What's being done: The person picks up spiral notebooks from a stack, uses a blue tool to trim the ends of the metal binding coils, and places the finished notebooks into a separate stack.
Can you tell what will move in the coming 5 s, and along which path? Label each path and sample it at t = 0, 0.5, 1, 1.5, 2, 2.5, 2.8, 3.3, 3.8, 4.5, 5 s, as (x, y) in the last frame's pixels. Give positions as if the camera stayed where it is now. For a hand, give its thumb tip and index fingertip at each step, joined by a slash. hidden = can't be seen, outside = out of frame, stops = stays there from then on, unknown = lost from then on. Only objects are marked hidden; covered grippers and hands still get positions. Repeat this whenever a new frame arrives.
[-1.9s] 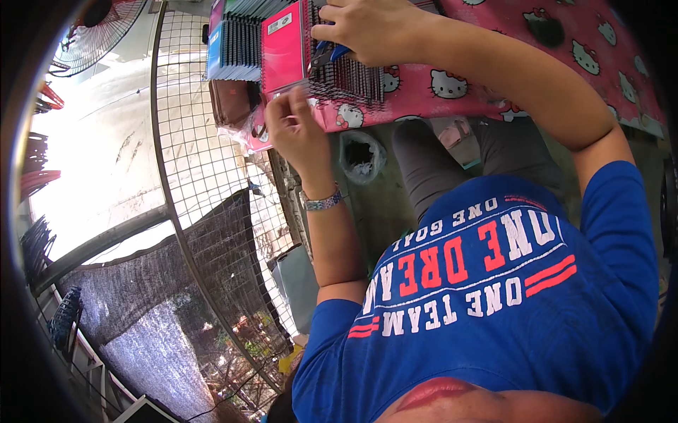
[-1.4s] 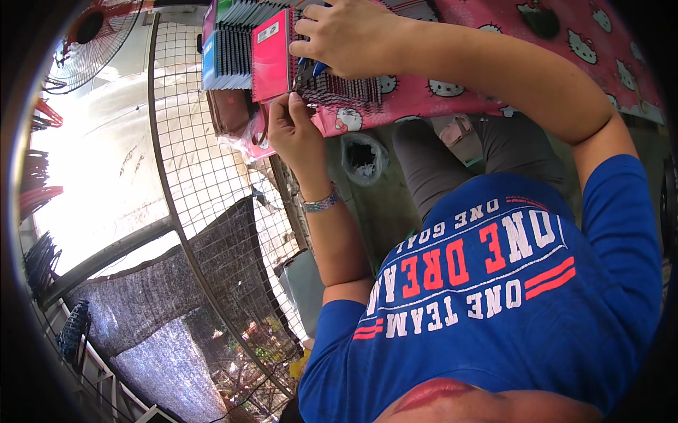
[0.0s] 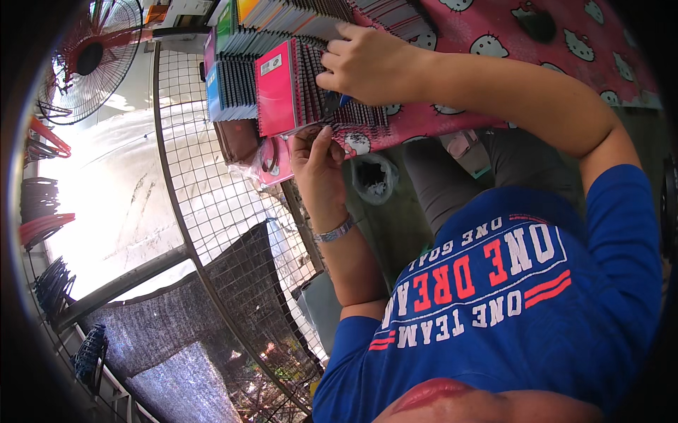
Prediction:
blue-handled cutting pliers: (333, 104) (338, 107) (342, 109) (346, 110) (352, 104) (362, 103) (359, 109) (363, 107) (366, 107) (370, 108) (372, 113)
bunch of black coil clippings: hidden (319, 133) (319, 136) (321, 135) (321, 137) (326, 137) (332, 137) (335, 137) (336, 136) (343, 138) (347, 137)
left hand: (320, 131)/(318, 129) (324, 130)/(323, 129) (332, 129)/(329, 129) (335, 131)/(334, 131) (332, 132)/(331, 132) (337, 134)/(333, 132) (343, 132)/(338, 131) (348, 132)/(341, 131) (344, 134)/(339, 133) (356, 132)/(345, 129) (360, 131)/(349, 128)
right hand: (341, 79)/(337, 75) (347, 87)/(340, 83) (356, 90)/(355, 86) (367, 94)/(362, 89) (371, 93)/(371, 88) (372, 89)/(371, 84) (377, 95)/(378, 92) (375, 93)/(375, 90) (375, 91)/(373, 88) (386, 98)/(386, 94) (381, 97)/(383, 93)

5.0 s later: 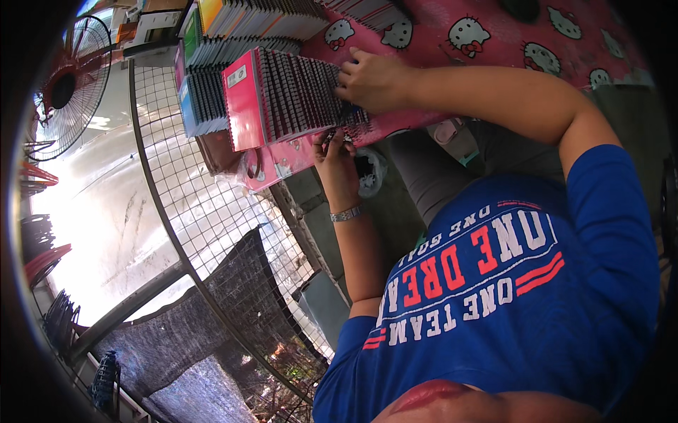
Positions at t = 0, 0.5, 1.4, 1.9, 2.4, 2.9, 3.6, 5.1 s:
blue-handled cutting pliers: (350, 112) (354, 114) (358, 110) (360, 115) (363, 110) (364, 115) (370, 109) (377, 112)
bunch of black coil clippings: (326, 140) (332, 141) (335, 141) (339, 140) (338, 143) (339, 141) (346, 140) (357, 135)
left hand: (339, 132)/(328, 130) (344, 132)/(332, 130) (352, 132)/(334, 131) (353, 130)/(335, 130) (353, 132)/(336, 132) (354, 132)/(337, 131) (360, 132)/(342, 128) (373, 126)/(350, 127)
right hand: (357, 94)/(359, 90) (361, 101)/(363, 96) (365, 95)/(361, 90) (365, 100)/(369, 97) (366, 95)/(363, 91) (369, 102)/(368, 98) (378, 101)/(378, 98) (386, 104)/(389, 103)

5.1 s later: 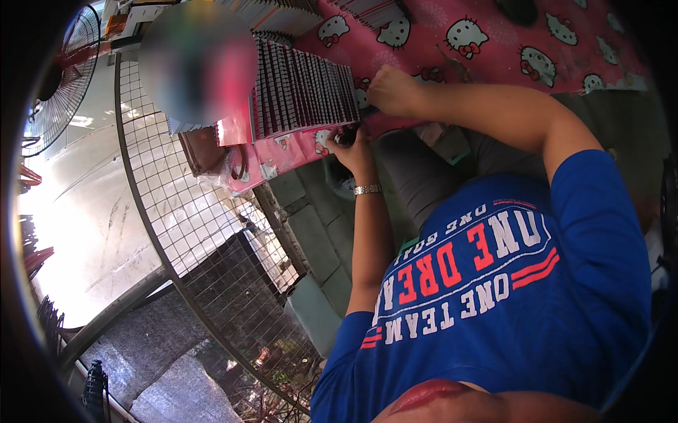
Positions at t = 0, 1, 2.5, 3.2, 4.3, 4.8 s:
blue-handled cutting pliers: (368, 111) (410, 98) (311, 119) (319, 108) stops
left hand: (362, 126)/(339, 127) (297, 193)/(307, 198) (271, 96)/(260, 69) (281, 103)/(259, 63) (279, 108)/(256, 66) (277, 110)/(256, 64)
right hand: (377, 103)/(380, 102) (418, 101)/(407, 84) (317, 132)/(299, 108) (320, 124)/(305, 103) (328, 133)/(308, 110) (328, 128)/(304, 108)

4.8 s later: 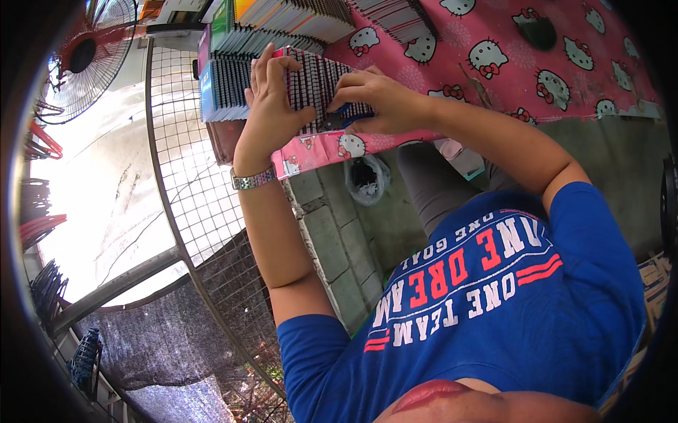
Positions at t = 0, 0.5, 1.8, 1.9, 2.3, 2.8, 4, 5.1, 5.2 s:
blue-handled cutting pliers: (347, 116) (366, 135) (348, 116) (356, 119) (354, 118) (356, 120) (349, 106) (362, 119) (363, 118)
right hand: (355, 131)/(335, 111) (346, 133)/(344, 132) (357, 124)/(335, 108) (363, 130)/(344, 107) (358, 131)/(340, 112) (360, 136)/(346, 116) (356, 120)/(336, 97) (366, 134)/(353, 116) (366, 132)/(353, 115)

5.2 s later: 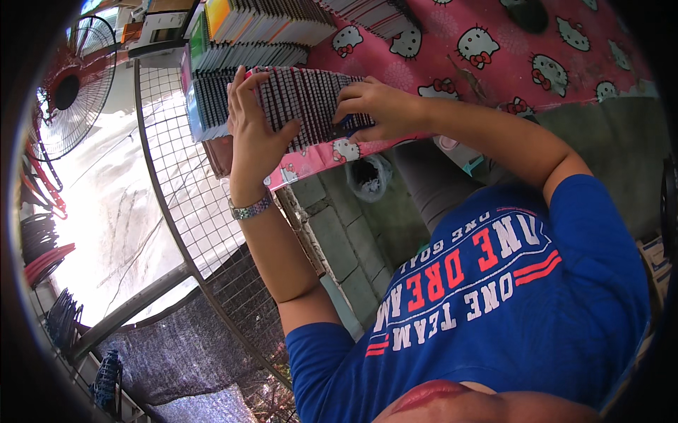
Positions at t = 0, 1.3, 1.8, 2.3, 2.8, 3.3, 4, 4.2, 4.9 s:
blue-handled cutting pliers: (352, 125) (356, 123) (363, 128) (370, 129) (370, 125) (382, 131) (370, 124) (374, 129) (381, 117)
right hand: (357, 139)/(341, 123) (363, 134)/(351, 122) (366, 137)/(358, 130) (367, 135)/(358, 127) (374, 138)/(360, 127) (374, 141)/(365, 134) (373, 129)/(361, 119) (376, 136)/(368, 129) (382, 127)/(373, 121)

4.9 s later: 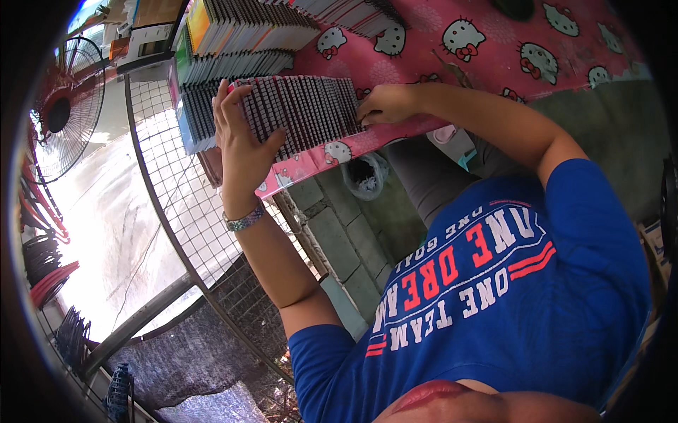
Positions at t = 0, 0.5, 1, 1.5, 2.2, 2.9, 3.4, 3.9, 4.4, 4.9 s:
left hand: (280, 131)/(247, 87) (343, 145)/(351, 119) (331, 143)/(340, 123) stops
right hand: (372, 127)/(362, 121) (396, 120)/(375, 101) (379, 130)/(357, 119) (379, 134)/(358, 119) (373, 134)/(362, 121) (380, 130)/(366, 118) (382, 130)/(366, 119) (383, 131)/(367, 117) (376, 126)/(371, 118) (375, 130)/(374, 121)

